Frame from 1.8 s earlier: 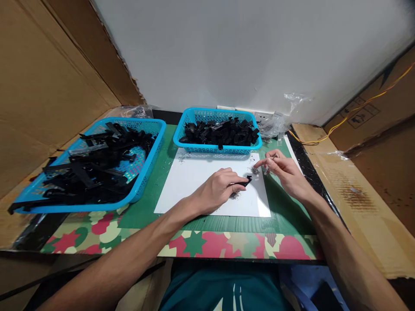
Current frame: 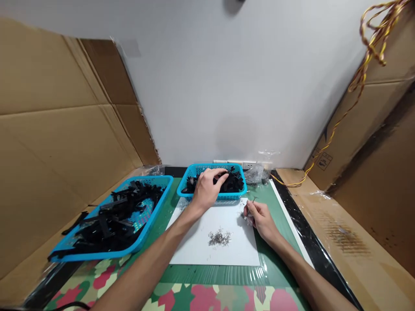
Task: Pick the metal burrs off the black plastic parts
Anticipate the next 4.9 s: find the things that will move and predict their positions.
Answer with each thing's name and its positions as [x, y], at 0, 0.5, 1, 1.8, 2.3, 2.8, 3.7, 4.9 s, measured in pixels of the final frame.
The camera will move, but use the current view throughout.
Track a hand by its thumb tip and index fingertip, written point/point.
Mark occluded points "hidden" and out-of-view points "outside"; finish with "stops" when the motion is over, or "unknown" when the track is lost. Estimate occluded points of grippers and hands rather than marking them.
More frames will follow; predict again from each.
black plastic strip part: hidden hidden hidden [139, 188] [151, 185] [179, 207] [224, 207] [229, 216]
black plastic strip part: hidden hidden hidden hidden [170, 214] [187, 211] stops
left hand: [227, 175]/[228, 172] [226, 167]/[226, 168] [143, 205]/[144, 203] [144, 191]/[143, 180] [159, 185]/[153, 184] [183, 208]/[185, 207] [227, 204]/[229, 204] [236, 216]/[237, 219]
right hand: [246, 201]/[245, 216] [249, 205]/[251, 224] [248, 208]/[255, 229] [238, 236]/[237, 235] [240, 234]/[240, 237] [239, 234]/[238, 235] [243, 234]/[241, 235] [235, 213]/[237, 217]

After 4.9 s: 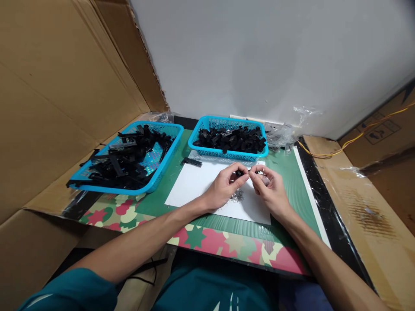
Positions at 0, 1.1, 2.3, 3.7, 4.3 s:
black plastic strip part: [241, 174] [249, 160] [254, 168] [240, 164] [237, 166]
left hand: [251, 175]/[249, 177] [248, 171]/[245, 153] [249, 175]/[258, 165] [241, 165]/[241, 165] [241, 168]/[247, 166]
right hand: [250, 172]/[249, 176] [254, 178]/[250, 177] [254, 180]/[249, 187] [247, 184]/[245, 183] [244, 188]/[242, 192]

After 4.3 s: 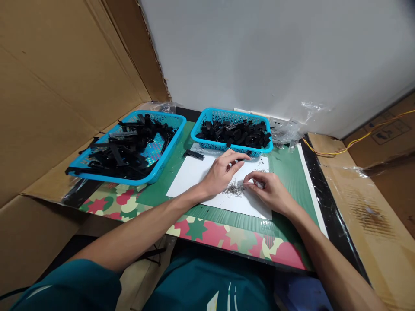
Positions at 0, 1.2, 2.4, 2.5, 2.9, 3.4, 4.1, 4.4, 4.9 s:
black plastic strip part: [240, 160] [248, 165] [256, 163] [257, 164] [256, 166] [258, 172] [258, 171] [258, 172] [254, 177]
left hand: [244, 162]/[250, 160] [254, 168]/[249, 176] [252, 175]/[258, 156] [252, 175]/[261, 158] [252, 176]/[263, 161] [252, 171]/[261, 171] [251, 178]/[253, 171] [249, 177]/[253, 170] [250, 178]/[253, 173]
right hand: [246, 182]/[244, 186] [251, 172]/[250, 173] [258, 176]/[253, 177] [257, 177]/[252, 179] [256, 179]/[249, 179] [256, 178]/[251, 178] [262, 179]/[253, 179] [260, 179]/[254, 178] [272, 168]/[261, 168]

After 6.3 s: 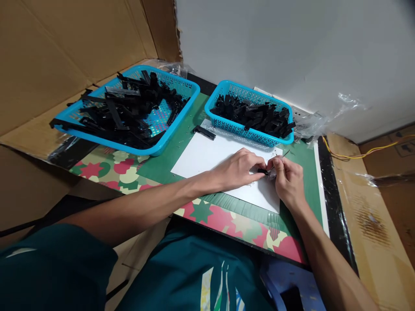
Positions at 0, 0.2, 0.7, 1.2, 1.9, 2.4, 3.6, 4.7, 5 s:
black plastic strip part: [262, 171] [262, 171] [266, 170] [264, 171] [262, 170] [261, 168] [262, 169] [269, 154] [262, 143]
metal pick with plastic-wrapped handle: [272, 170] [274, 170] [277, 172] [280, 173] [281, 176] [277, 177] [276, 167] [308, 164] [293, 158]
left hand: [263, 174]/[264, 172] [263, 174]/[267, 172] [262, 175]/[265, 169] [263, 174]/[266, 170] [261, 172]/[264, 171] [260, 172]/[263, 170] [263, 173]/[262, 171] [264, 158]/[262, 154] [259, 149]/[256, 146]
right hand: [275, 157]/[268, 171] [275, 158]/[268, 171] [279, 165]/[274, 172] [269, 172]/[268, 176] [266, 172]/[267, 179] [266, 174]/[265, 178] [275, 156]/[268, 169] [322, 148]/[305, 164] [287, 156]/[280, 157]

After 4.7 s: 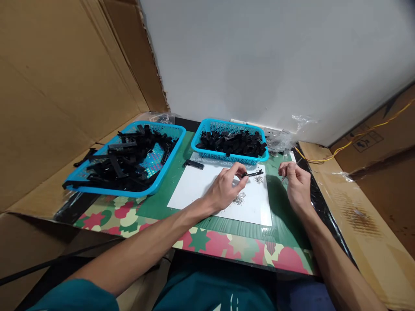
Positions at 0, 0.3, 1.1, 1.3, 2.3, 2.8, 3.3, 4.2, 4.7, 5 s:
black plastic strip part: [252, 175] [244, 166] [250, 167] [250, 168] [250, 169] [254, 173] [251, 170] [254, 187] stops
metal pick with plastic-wrapped handle: [285, 176] [275, 173] [278, 176] [279, 175] [274, 174] [267, 182] [270, 181] [275, 181] [275, 182] [278, 170]
left hand: [248, 178]/[247, 175] [243, 172]/[240, 169] [246, 177]/[251, 180] [246, 178]/[251, 180] [247, 180]/[251, 181] [251, 181]/[251, 186] [250, 178]/[250, 183] [253, 191]/[258, 189] stops
right hand: [290, 162]/[284, 177] [270, 172]/[266, 174] [270, 177]/[271, 183] [270, 174]/[269, 180] [266, 176]/[267, 179] [254, 182]/[253, 184] [253, 180]/[252, 183] [264, 187]/[265, 190] [262, 185]/[263, 191] [275, 171]/[267, 179]

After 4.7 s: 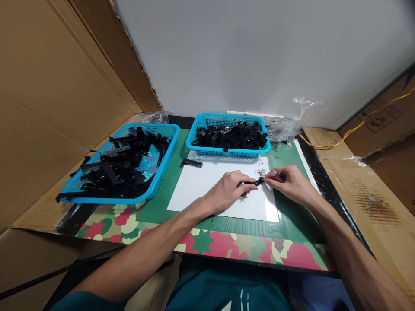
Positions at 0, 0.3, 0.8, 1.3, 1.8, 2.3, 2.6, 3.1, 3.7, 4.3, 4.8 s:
black plastic strip part: [255, 182] [256, 183] [256, 182] [257, 184] [258, 177] [243, 133] [256, 122] hidden hidden hidden hidden
black plastic strip part: hidden hidden hidden hidden hidden hidden hidden hidden hidden [131, 148] [214, 157]
metal pick with plastic-wrapped handle: [279, 175] [281, 162] [272, 180] [272, 182] [282, 173] [274, 171] [275, 169] hidden hidden hidden hidden
left hand: [256, 186]/[261, 183] [257, 186]/[261, 183] [258, 187]/[262, 183] [257, 189]/[260, 186] [255, 183]/[260, 174] [255, 126]/[255, 123] [267, 119]/[264, 122] [234, 123]/[235, 125] [143, 153]/[142, 155] [140, 147]/[143, 147] [218, 148]/[215, 150]
right hand: [265, 179]/[267, 185] [277, 164]/[270, 173] [268, 170]/[266, 176] [266, 173]/[266, 180] [278, 157]/[274, 168] [274, 157]/[275, 173] [276, 155]/[269, 171] [273, 159]/[274, 175] [272, 164]/[283, 184] [265, 173]/[259, 174] [257, 187]/[256, 186]

